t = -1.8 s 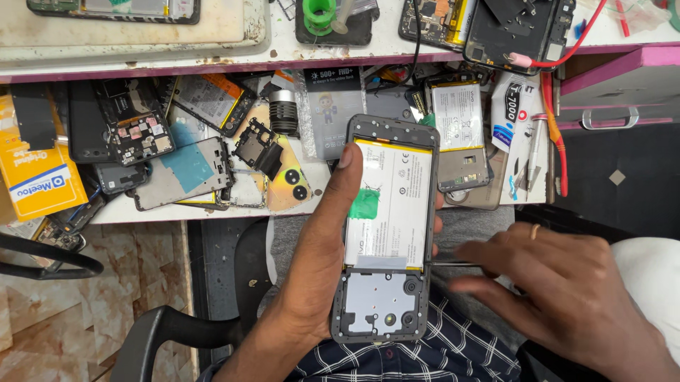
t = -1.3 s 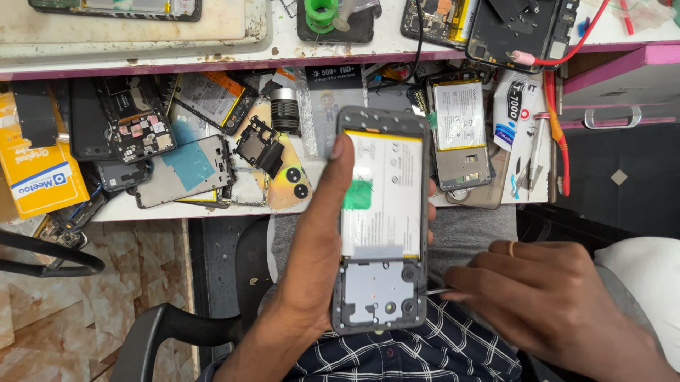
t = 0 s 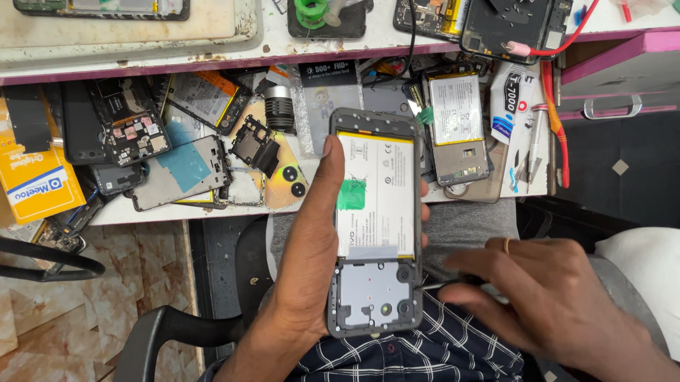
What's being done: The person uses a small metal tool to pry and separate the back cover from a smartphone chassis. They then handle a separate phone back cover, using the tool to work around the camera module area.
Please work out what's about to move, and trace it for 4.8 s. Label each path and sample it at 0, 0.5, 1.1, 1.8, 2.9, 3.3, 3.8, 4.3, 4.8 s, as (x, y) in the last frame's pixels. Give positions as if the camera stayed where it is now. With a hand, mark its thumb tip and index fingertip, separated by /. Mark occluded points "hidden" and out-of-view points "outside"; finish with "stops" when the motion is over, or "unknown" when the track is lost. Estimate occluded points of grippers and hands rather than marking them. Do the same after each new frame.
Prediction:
smartphone with exposed battery: (375, 223) (376, 224) (379, 224) (357, 235) (368, 249) (378, 252) (412, 263) (389, 240) (325, 194)
metal tweezers: (452, 282) (436, 262) hidden hidden (528, 158) (526, 148) stops
left hand: (323, 141)/(407, 157) (320, 143)/(408, 159) (323, 141)/(410, 162) (311, 160)/(384, 170) (348, 184)/(394, 202) (346, 185)/(408, 204) (357, 180)/(429, 241) (348, 220)/(400, 209) (307, 171)/(348, 161)
right hand: (455, 290)/(459, 262) (463, 282)/(456, 258) (467, 272)/(472, 251) (623, 161)/(615, 163) (550, 147)/(551, 131) (567, 127)/(571, 131) (458, 247)/(447, 189) (414, 289)/(404, 256) (416, 167)/(423, 159)

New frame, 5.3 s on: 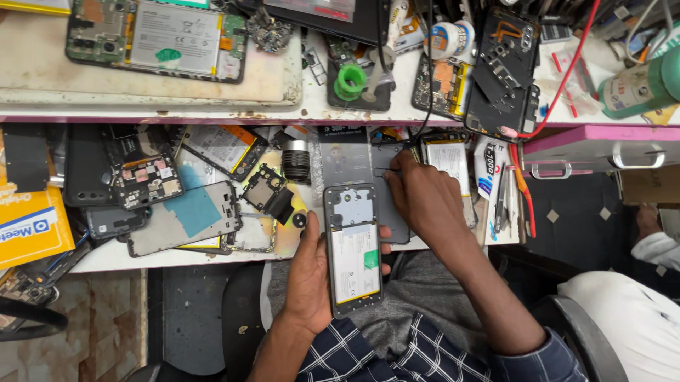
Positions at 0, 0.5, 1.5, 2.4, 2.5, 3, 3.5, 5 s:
smartphone with exposed battery: (353, 249) (360, 262) (474, 309) (529, 332) (534, 334) (529, 342) (526, 347) (489, 346)
small SIM card tray: (385, 172) (388, 175) (561, 262) (557, 296) (551, 296) (538, 299) (541, 297) (539, 320)
left hand: (306, 216)/(371, 217) (328, 220)/(386, 220) (492, 313)/(469, 261) (469, 348)/(502, 306) (471, 351)/(506, 306) (466, 363)/(494, 319) (456, 373)/(475, 337) (426, 365)/(449, 317)
right hand: (388, 173)/(398, 168) (393, 176)/(407, 171) (589, 269)/(596, 246) (593, 293)/(588, 276) (589, 294)/(583, 277) (568, 289)/(563, 271) (562, 282)/(550, 269) (570, 319)/(574, 299)

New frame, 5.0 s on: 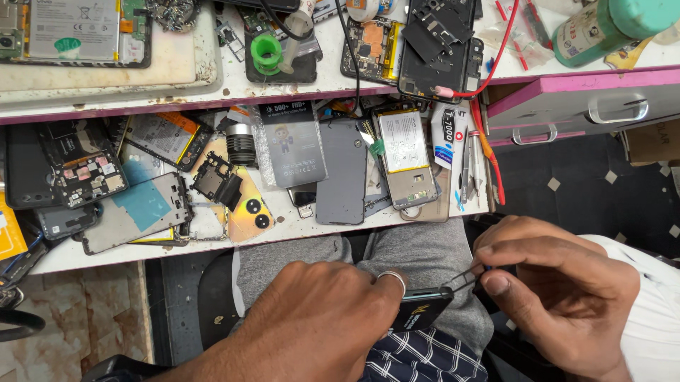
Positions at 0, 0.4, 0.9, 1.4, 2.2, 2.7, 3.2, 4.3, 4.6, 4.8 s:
smartphone with exposed battery: (416, 310) (423, 313) (415, 314) (406, 313) (405, 307) (342, 284) (370, 301) (386, 318) (355, 313) (341, 299)
small SIM card tray: (463, 279) (447, 274) (427, 282) hidden hidden hidden hidden hidden hidden hidden
left hand: (351, 332)/(380, 284) (359, 336)/(388, 284) (350, 331)/(369, 303) (385, 337)/(388, 285) (377, 326)/(376, 283) (356, 272)/(350, 253) (380, 286)/(364, 269) (398, 306)/(371, 239) (349, 257)/(360, 236) (299, 233)/(351, 225)
right hand: (488, 274)/(490, 253) (470, 264)/(466, 251) (450, 284)/(443, 264) (422, 310)/(429, 274) (418, 302)/(421, 278) (466, 205)/(444, 226) (415, 269)/(409, 240) (425, 275)/(422, 248) (409, 244)/(390, 230) (398, 218)/(408, 208)

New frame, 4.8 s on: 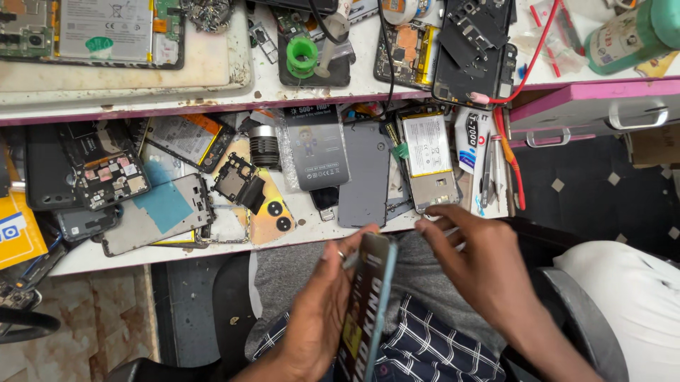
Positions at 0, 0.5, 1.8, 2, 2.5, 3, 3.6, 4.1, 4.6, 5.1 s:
smartphone with exposed battery: (368, 313) (311, 285) (319, 244) (322, 218) (312, 161) (318, 155) (316, 153) (311, 151) stops
grey phone back cover: (363, 174) (367, 175) (429, 188) (443, 186) (452, 189) (461, 192) (445, 204) (398, 231) (419, 268) (421, 284)
metal tweezers: (487, 175) (487, 175) (487, 175) (487, 175) (487, 175) (487, 175) (487, 175) (487, 175) (479, 180) (507, 215)
left hand: (329, 247)/(373, 236) (263, 211)/(342, 203) (271, 187)/(324, 189) (297, 172)/(320, 177) (309, 129)/(285, 127) (311, 125)/(288, 122) (314, 125)/(282, 131) (400, 206)/(405, 195) (423, 243)/(429, 212) (431, 256)/(431, 202)
right hand: (422, 230)/(430, 219) (383, 221)/(391, 232) (483, 222)/(473, 231) (498, 224)/(486, 231) (501, 237)/(486, 244) (510, 238)/(491, 250) (492, 250)/(477, 261) (465, 264)/(450, 276) (479, 174)/(491, 176) (516, 231)/(507, 208)

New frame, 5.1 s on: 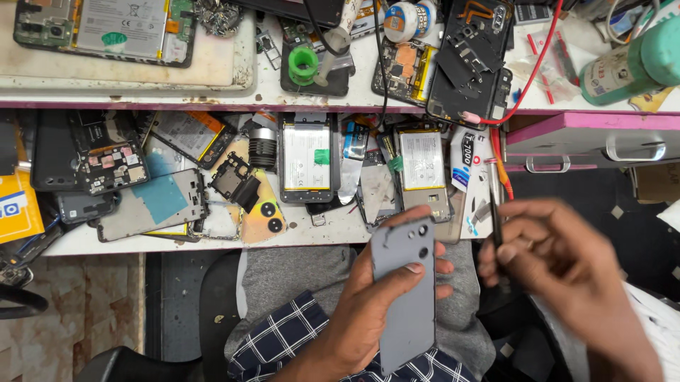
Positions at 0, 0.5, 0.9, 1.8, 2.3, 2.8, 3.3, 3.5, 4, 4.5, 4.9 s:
grey phone back cover: (405, 294) (429, 291) (446, 329) (447, 309) (449, 324) (451, 307) (447, 320) (413, 307) (431, 307) (438, 299) (453, 322)
metal tweezers: (496, 231) (486, 295) (549, 243) (492, 302) (496, 295) (499, 288) (555, 240) (574, 224) (637, 227) (585, 262) (561, 253)
left hand: (418, 267)/(422, 214) (455, 285)/(468, 255) (460, 284)/(473, 253) (470, 296)/(475, 262) (455, 285)/(458, 250) (469, 291)/(468, 250) (453, 287)/(454, 253) (421, 264)/(422, 230) (423, 239)/(449, 227) (447, 242)/(468, 228) (463, 260)/(484, 250)
right hand: (505, 248)/(498, 225) (454, 272)/(458, 252) (552, 228)/(546, 234) (477, 269)/(485, 260) (513, 230)/(523, 228) (477, 266)/(488, 243) (510, 247)/(513, 250) (547, 216)/(537, 222) (582, 196)/(578, 207) (524, 238)/(528, 225) (518, 237)/(508, 237)

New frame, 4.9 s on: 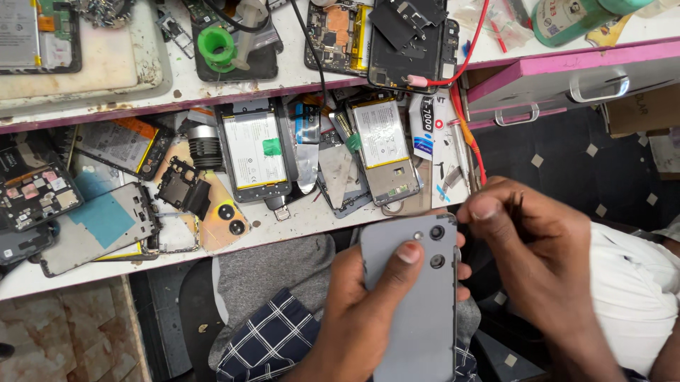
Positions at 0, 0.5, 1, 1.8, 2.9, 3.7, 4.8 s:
grey phone back cover: (412, 308) (397, 309) (392, 313) (378, 317) (361, 316) (323, 337) (304, 357)
metal tweezers: (521, 218) (495, 220) (481, 224) (482, 226) (461, 251) (460, 278) (485, 304)
left hand: (412, 242)/(442, 225) (394, 237)/(422, 210) (390, 238)/(420, 215) (383, 244)/(413, 222) (385, 256)/(426, 245) (394, 279)/(415, 290) (392, 309)/(407, 321)
right hand: (475, 206)/(467, 207) (469, 233)/(461, 195) (470, 225)/(452, 200) (465, 232)/(459, 210) (466, 257)/(467, 225) (494, 291)/(469, 253) (501, 319)/(481, 281)

